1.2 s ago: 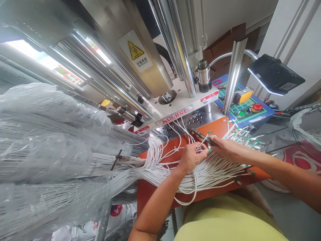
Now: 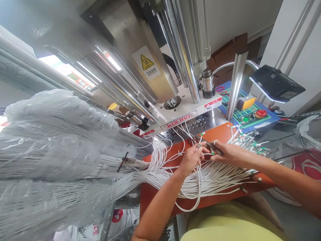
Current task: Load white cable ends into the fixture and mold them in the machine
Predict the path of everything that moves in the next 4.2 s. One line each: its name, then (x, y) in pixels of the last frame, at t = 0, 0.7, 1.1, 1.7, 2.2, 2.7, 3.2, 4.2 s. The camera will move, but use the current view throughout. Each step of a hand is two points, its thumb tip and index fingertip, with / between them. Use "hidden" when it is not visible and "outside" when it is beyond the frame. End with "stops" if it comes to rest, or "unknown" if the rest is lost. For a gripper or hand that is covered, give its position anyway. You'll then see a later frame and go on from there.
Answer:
bunch of white cables: (199, 169) (199, 167) (200, 169) (199, 165) (197, 165) (198, 166) (199, 165) (199, 162)
left hand: (203, 147)/(206, 143) (206, 147)/(206, 154) (206, 147)/(206, 153) (199, 144)/(201, 149) (202, 147)/(202, 151) (202, 147)/(202, 150) (202, 144)/(200, 151) (197, 144)/(195, 147)
right hand: (211, 156)/(219, 153) (210, 154)/(218, 152) (210, 154)/(216, 151) (211, 155)/(212, 148) stops

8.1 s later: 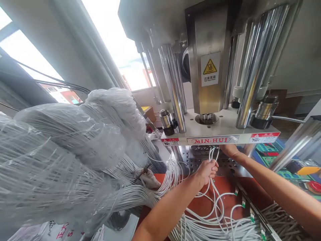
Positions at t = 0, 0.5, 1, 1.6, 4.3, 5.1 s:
metal fixture bar: (255, 212) (255, 212) (255, 212) (255, 212) (203, 148) (206, 147)
metal fixture bar: hidden (238, 164) (252, 176) (238, 172) hidden hidden
bunch of white cables: (212, 167) (206, 181) (147, 145) hidden hidden hidden
bunch of white cables: (232, 218) (232, 218) (232, 218) (232, 218) (207, 164) (211, 164)
left hand: (218, 159)/(217, 166) (209, 179)/(209, 191) (155, 143)/(153, 147) (235, 203)/(237, 188) (194, 154)/(200, 148) (196, 153)/(203, 151)
right hand: (212, 141)/(214, 138) (247, 168)/(246, 169) (274, 188)/(273, 183) (254, 179)/(254, 178) (210, 150)/(199, 146) (214, 150)/(202, 145)

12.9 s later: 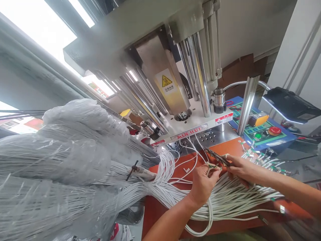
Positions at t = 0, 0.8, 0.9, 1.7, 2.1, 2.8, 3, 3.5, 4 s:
bunch of white cables: (209, 187) (214, 194) (214, 194) (212, 184) (210, 179) (210, 188) (210, 188) (210, 186) (208, 181)
left hand: (219, 170)/(220, 171) (220, 178)/(227, 177) (220, 179)/(227, 178) (216, 165)/(220, 164) (209, 156)/(212, 157) (216, 169)/(218, 167) (216, 168)/(218, 167) (217, 166)/(217, 164) (204, 160)/(209, 162)
right hand: (227, 169)/(221, 164) (225, 175)/(217, 170) (226, 172)/(216, 166) (221, 174)/(222, 169) (222, 173)/(222, 168) (223, 173)/(219, 160) stops

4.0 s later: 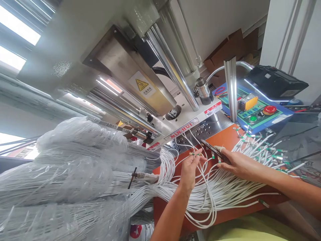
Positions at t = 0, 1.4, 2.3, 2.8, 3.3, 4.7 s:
left hand: (199, 155)/(204, 156) (206, 154)/(210, 153) (198, 152)/(201, 147) (203, 149)/(206, 149) (203, 149)/(207, 150) (207, 150)/(209, 150)
right hand: (218, 164)/(214, 151) (219, 162)/(215, 150) (220, 163)/(215, 151) (221, 162)/(216, 154) (221, 162)/(219, 156) (226, 162)/(224, 158)

